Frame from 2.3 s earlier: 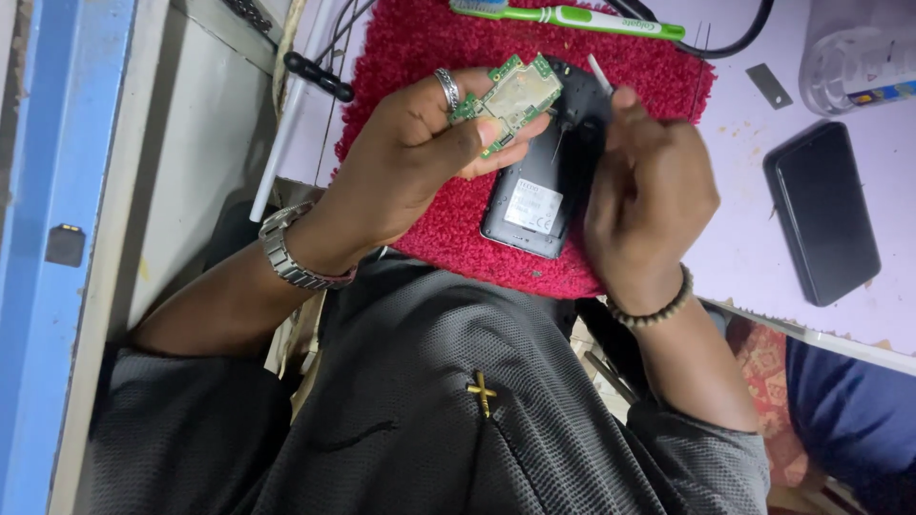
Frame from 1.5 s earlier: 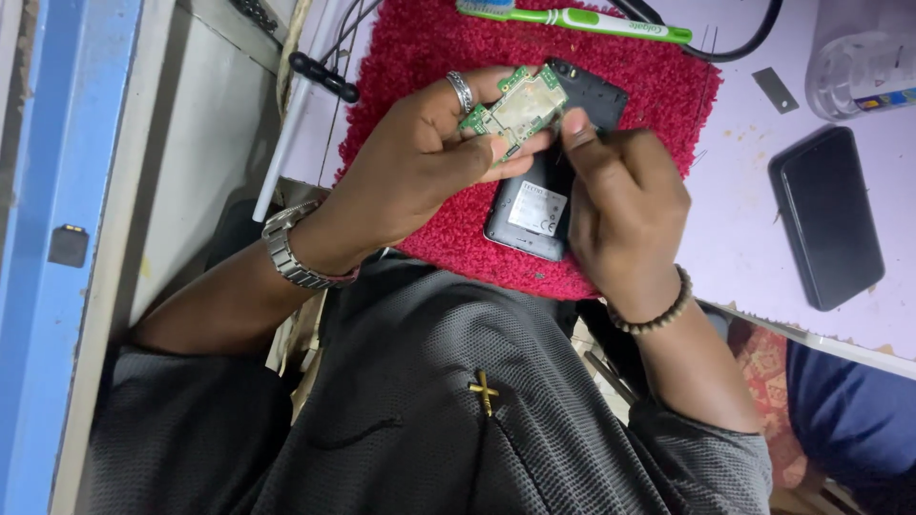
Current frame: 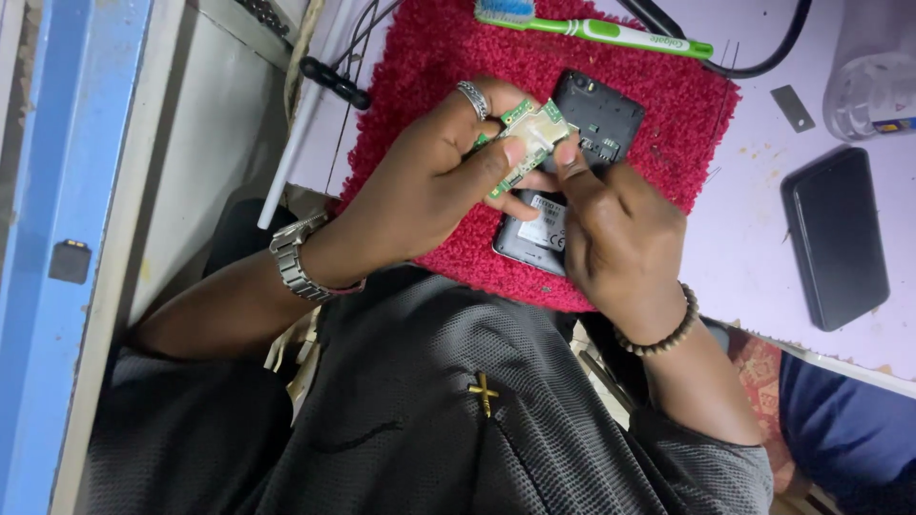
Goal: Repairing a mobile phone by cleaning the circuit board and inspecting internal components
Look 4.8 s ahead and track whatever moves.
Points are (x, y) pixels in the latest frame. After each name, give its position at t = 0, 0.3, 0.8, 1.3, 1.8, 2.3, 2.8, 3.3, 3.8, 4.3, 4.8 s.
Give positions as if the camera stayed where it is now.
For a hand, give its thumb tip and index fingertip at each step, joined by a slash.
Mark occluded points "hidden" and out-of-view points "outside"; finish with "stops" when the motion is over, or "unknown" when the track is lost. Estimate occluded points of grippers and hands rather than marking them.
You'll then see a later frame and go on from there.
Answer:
thin metal scraping tool: (551, 145) (545, 139) (547, 139) (549, 140) (536, 157) (550, 144) (556, 135) (545, 143) (555, 135) (544, 143) (546, 138)

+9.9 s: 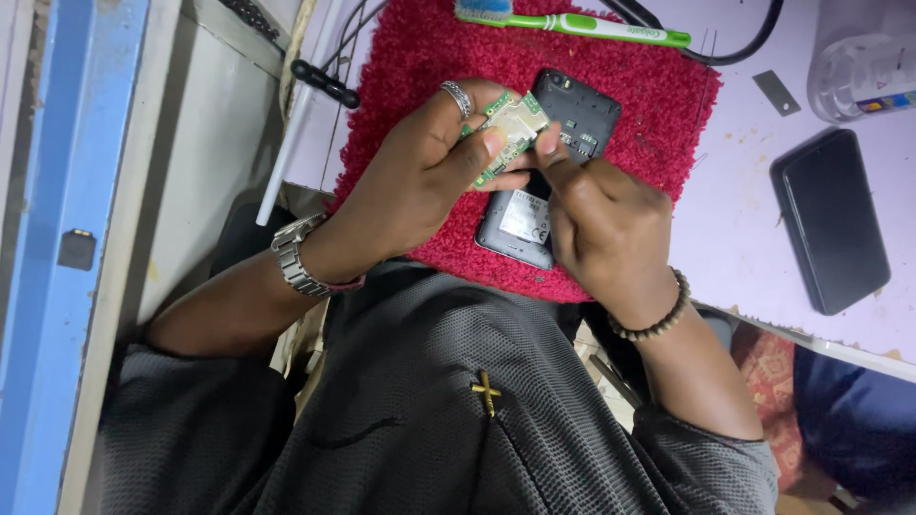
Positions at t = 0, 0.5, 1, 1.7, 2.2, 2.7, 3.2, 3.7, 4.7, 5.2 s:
small green circuit board: (505, 132) (507, 132) (509, 134) (507, 130) (509, 133) (507, 132) (507, 133) (510, 132) (508, 119) (507, 112)
thin metal scraping tool: (530, 130) (531, 133) (535, 136) (532, 130) (530, 127) (532, 131) (530, 131) (532, 131) (589, 103) (622, 86)
left hand: (501, 138)/(518, 101) (502, 140)/(521, 104) (503, 143)/(525, 107) (500, 135)/(520, 97) (502, 139)/(516, 96) (499, 138)/(518, 97) (501, 140)/(521, 99) (503, 141)/(520, 99) (507, 156)/(512, 91) (508, 150)/(516, 93)
right hand: (568, 178)/(543, 159) (568, 179)/(544, 152) (571, 185)/(551, 154) (566, 174)/(543, 148) (564, 174)/(547, 160) (565, 178)/(544, 156) (563, 176)/(544, 150) (567, 172)/(545, 144) (573, 175)/(541, 152) (631, 133)/(635, 88)

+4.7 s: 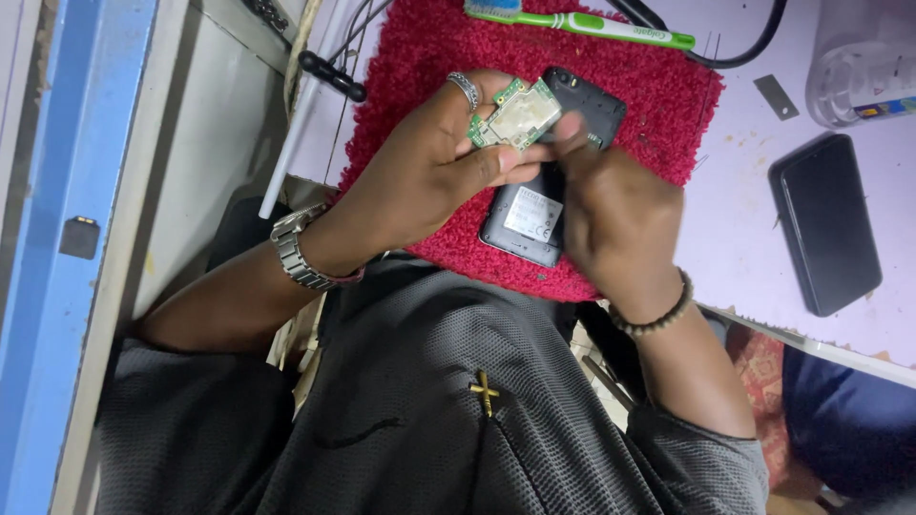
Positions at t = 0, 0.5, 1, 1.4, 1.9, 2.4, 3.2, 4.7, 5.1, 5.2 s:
small green circuit board: (517, 117) (517, 110) (516, 113) (514, 108) (507, 117) (497, 103) (501, 105) (506, 98) (496, 86) (494, 89)
thin metal scraping tool: (596, 104) (630, 88) (646, 142) stops
green and white toothbrush: (580, 23) (580, 23) (581, 20) (629, 18) (597, 60) (626, 44) (675, 19) hidden hidden hidden
left hand: (515, 154)/(521, 90) (517, 148)/(526, 91) (515, 149)/(523, 86) (514, 143)/(518, 84) (519, 150)/(520, 92) (511, 141)/(516, 81) (510, 140)/(513, 85) (509, 137)/(518, 89) (508, 127)/(510, 78) (505, 126)/(504, 76)
right hand: (579, 175)/(549, 152) (638, 134)/(644, 91) (617, 39)/(611, 12) outside (561, 92)/(630, 60) unknown

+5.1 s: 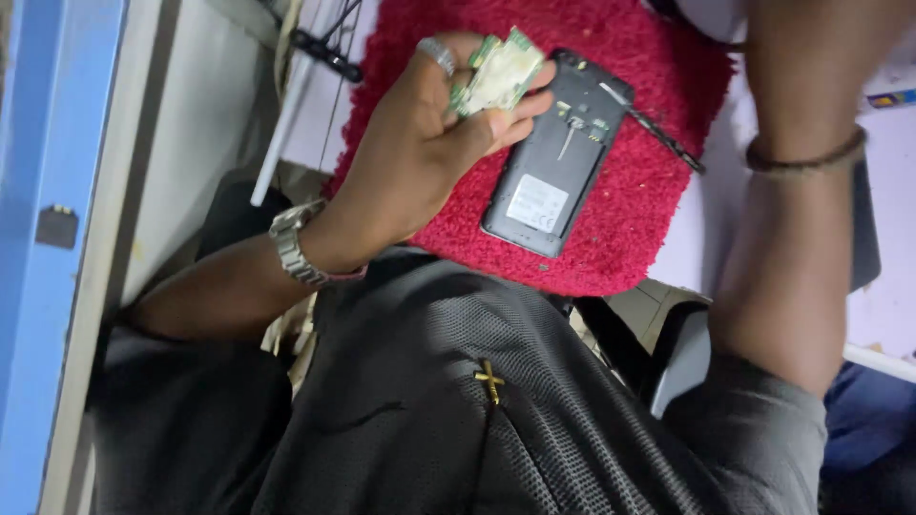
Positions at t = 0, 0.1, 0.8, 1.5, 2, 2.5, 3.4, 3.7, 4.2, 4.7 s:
small green circuit board: (497, 76) (494, 79) (483, 81) (488, 69) (494, 76) (509, 85) (501, 108) (499, 107) (503, 113) (500, 115)
thin metal scraping tool: (654, 129) (654, 129) (654, 129) (654, 129) (654, 129) (691, 31) (689, 8) (688, 14) (671, 13) (655, 12)
green and white toothbrush: hidden hidden (570, 25) (569, 50) (553, 9) stops
left hand: (508, 119)/(511, 67) (505, 117)/(505, 64) (496, 118)/(501, 59) (492, 111)/(487, 51) (507, 115)/(506, 62) (501, 107)/(517, 74) (505, 110)/(521, 69) (501, 108)/(525, 86) (505, 112)/(524, 98) (504, 114)/(523, 100)

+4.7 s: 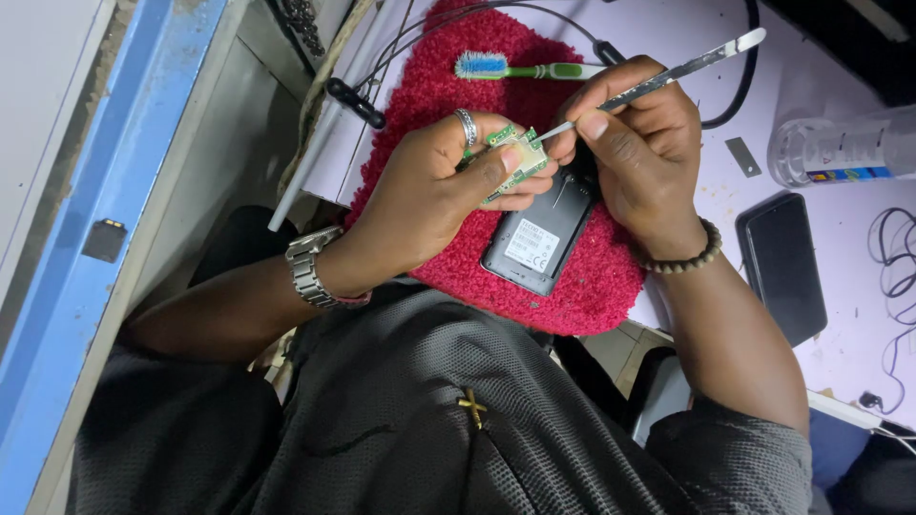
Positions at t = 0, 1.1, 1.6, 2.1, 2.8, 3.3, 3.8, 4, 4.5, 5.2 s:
thin metal scraping tool: (650, 84) (647, 78) (651, 83) (646, 65) (642, 74) stops
left hand: (518, 157)/(532, 146) (519, 159)/(533, 146) (520, 158)/(532, 147) (516, 157)/(531, 140) (512, 151)/(522, 128) (514, 152)/(525, 131) (512, 152)/(524, 128) (511, 153)/(520, 123) stops
right hand: (583, 110)/(579, 107) (583, 106)/(579, 103) (589, 117)/(592, 107) (578, 100)/(580, 100) (549, 124)/(574, 106) (550, 119)/(573, 104) (550, 113)/(570, 106) stops

